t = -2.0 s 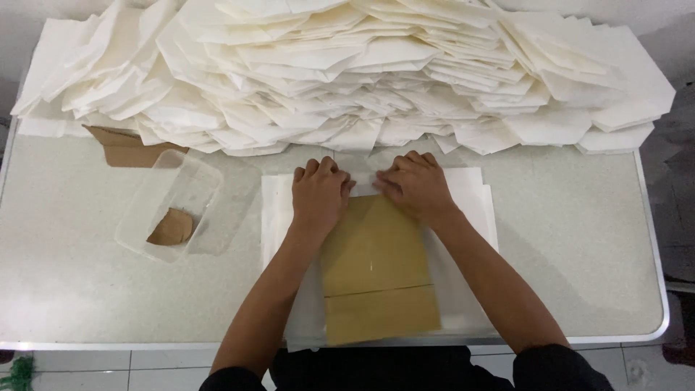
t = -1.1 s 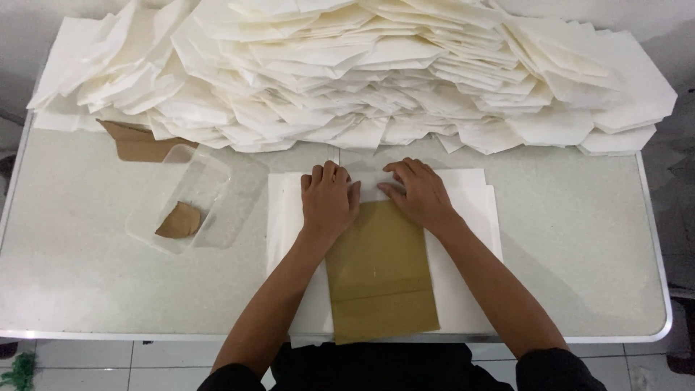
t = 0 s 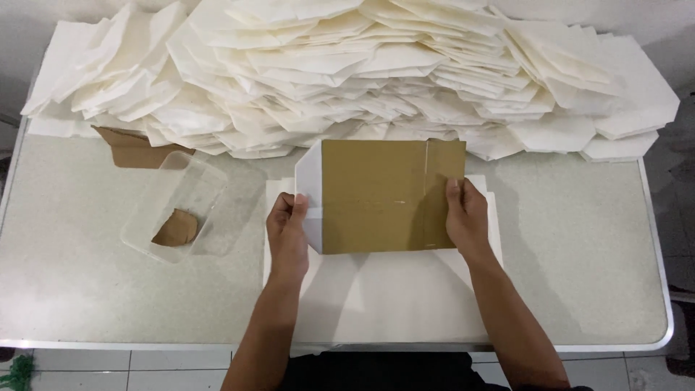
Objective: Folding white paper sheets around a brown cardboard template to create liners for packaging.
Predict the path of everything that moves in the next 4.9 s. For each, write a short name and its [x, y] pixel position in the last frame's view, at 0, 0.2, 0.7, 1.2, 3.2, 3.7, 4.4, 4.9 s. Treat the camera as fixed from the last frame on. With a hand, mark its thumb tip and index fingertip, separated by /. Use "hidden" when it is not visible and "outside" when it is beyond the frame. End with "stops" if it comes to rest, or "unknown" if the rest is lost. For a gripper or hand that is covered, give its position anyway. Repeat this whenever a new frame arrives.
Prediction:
brown cardboard template: [386, 195] [385, 200] [422, 197] [414, 215] [393, 214] stops
folded white paper liner: [309, 195] [308, 199] [237, 165] [360, 215] outside outside outside hidden
left hand: [301, 194]/[300, 215] [298, 196]/[299, 213] [164, 187]/[184, 188] [314, 192]/[319, 200] outside [288, 8]/outside [355, 179]/[343, 167] [366, 236]/[343, 221]
right hand: [457, 179]/[446, 201] [459, 181]/[447, 205] [492, 181]/[479, 198] [450, 185]/[460, 182] outside outside [417, 146]/[422, 136] [421, 214]/[445, 190]

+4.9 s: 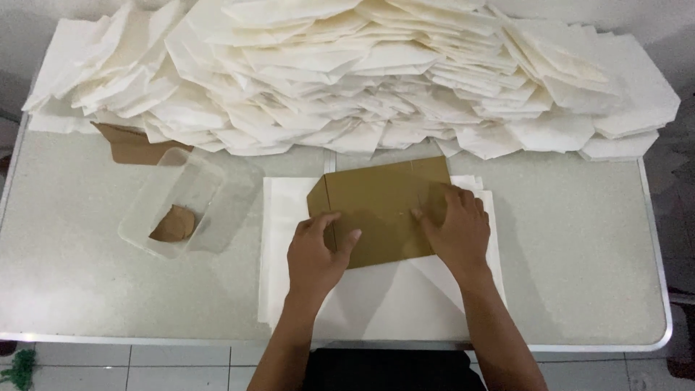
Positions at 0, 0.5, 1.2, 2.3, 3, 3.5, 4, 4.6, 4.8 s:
brown cardboard template: [384, 213] [401, 216] [377, 217] [383, 230] [378, 226] [378, 225] [384, 232] [381, 214] [376, 210]
white paper sheet: [386, 277] [386, 277] [386, 277] [386, 277] [386, 277] [317, 260] [319, 261] [314, 258] [310, 256]
left hand: [360, 233]/[339, 218] [320, 216]/[309, 211] [335, 231]/[339, 230] [340, 244]/[328, 239] [308, 221]/[301, 208] [305, 223]/[278, 211] [305, 219]/[289, 217] [296, 202]/[263, 188] [288, 217]/[271, 210]
right hand: [416, 211]/[441, 188] [466, 179]/[467, 165] [408, 169]/[419, 142] [413, 219]/[439, 190] [443, 201]/[426, 174] [430, 166]/[429, 167] [453, 167]/[454, 167] [443, 156]/[442, 150] [433, 153]/[431, 151]

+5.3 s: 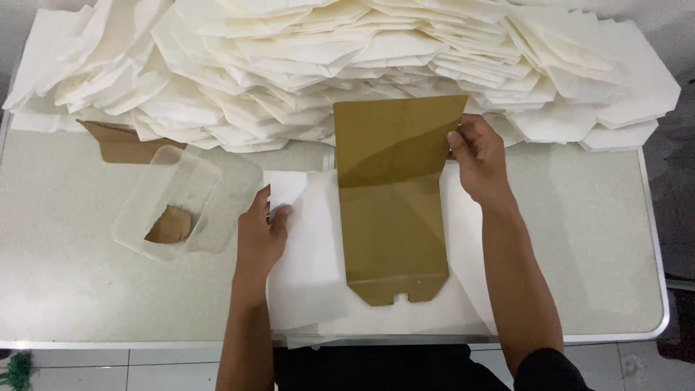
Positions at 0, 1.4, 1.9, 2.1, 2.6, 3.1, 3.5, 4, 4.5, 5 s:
white paper sheet: [324, 252] [318, 253] [314, 252] [314, 253] [315, 253] [344, 260] [373, 265] [376, 264] [379, 266] [370, 257]
left hand: [282, 207]/[270, 191] [293, 226]/[276, 206] [284, 222]/[273, 207] [284, 222]/[272, 207] [285, 221]/[272, 209] [354, 227]/[345, 226] [391, 226]/[372, 206] [387, 237]/[371, 199] [390, 246]/[377, 207] [333, 223]/[304, 192]
right hand: [448, 132]/[444, 129] [435, 140]/[443, 137] [431, 143]/[434, 135] [433, 145]/[435, 134] [431, 135]/[435, 124] [431, 140]/[433, 129] [431, 139]/[434, 128] [431, 138]/[433, 130] [436, 139]/[438, 133] [438, 142]/[441, 136]

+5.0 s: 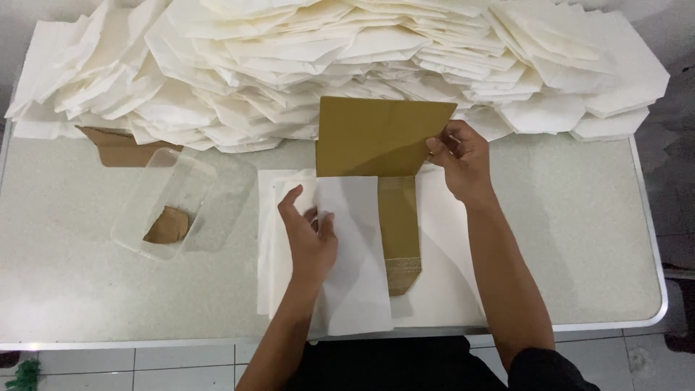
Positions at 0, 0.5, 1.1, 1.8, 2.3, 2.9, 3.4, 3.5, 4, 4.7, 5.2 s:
brown cardboard template: [384, 189] [379, 191] [373, 203] [374, 207] [380, 189] [375, 188] [372, 191] [373, 192] [387, 192] [373, 197] [374, 194]
white paper sheet: [364, 252] [357, 253] [343, 265] [346, 263] [338, 251] [347, 242] [311, 250] [311, 251] [321, 249] [313, 253] [313, 250]
left hand: [327, 220]/[297, 190] [318, 218]/[317, 199] [305, 216]/[313, 209] [322, 193]/[314, 213] [315, 213]/[307, 197] [351, 243]/[334, 215] [292, 217]/[275, 211] [292, 219]/[275, 212] [307, 217]/[293, 206] [298, 223]/[296, 219] [298, 221]/[297, 221]
right hand: [426, 136]/[428, 130] [430, 138]/[436, 134] [421, 151]/[426, 152] [419, 150]/[429, 161] [434, 137]/[439, 145] [423, 135]/[426, 135] [420, 130]/[422, 134] [421, 131]/[421, 132] [439, 129]/[436, 113] [422, 136]/[426, 133] [424, 135]/[427, 130]

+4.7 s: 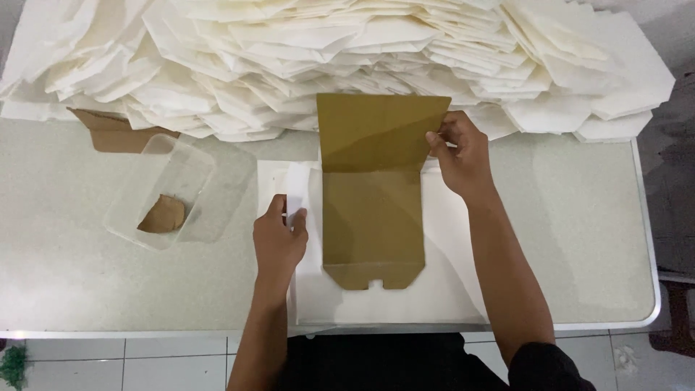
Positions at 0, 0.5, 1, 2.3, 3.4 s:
white paper sheet: [312, 245] [312, 242] [346, 257] [360, 247] [363, 248]
left hand: [297, 215]/[295, 210] [298, 213]/[296, 213] [359, 221]/[355, 217] [377, 246]/[367, 206] [354, 208]/[361, 186]
right hand: [427, 131]/[432, 127] [430, 129]/[433, 125] [428, 130]/[433, 128] [432, 128]/[433, 122] [444, 176]/[449, 160]

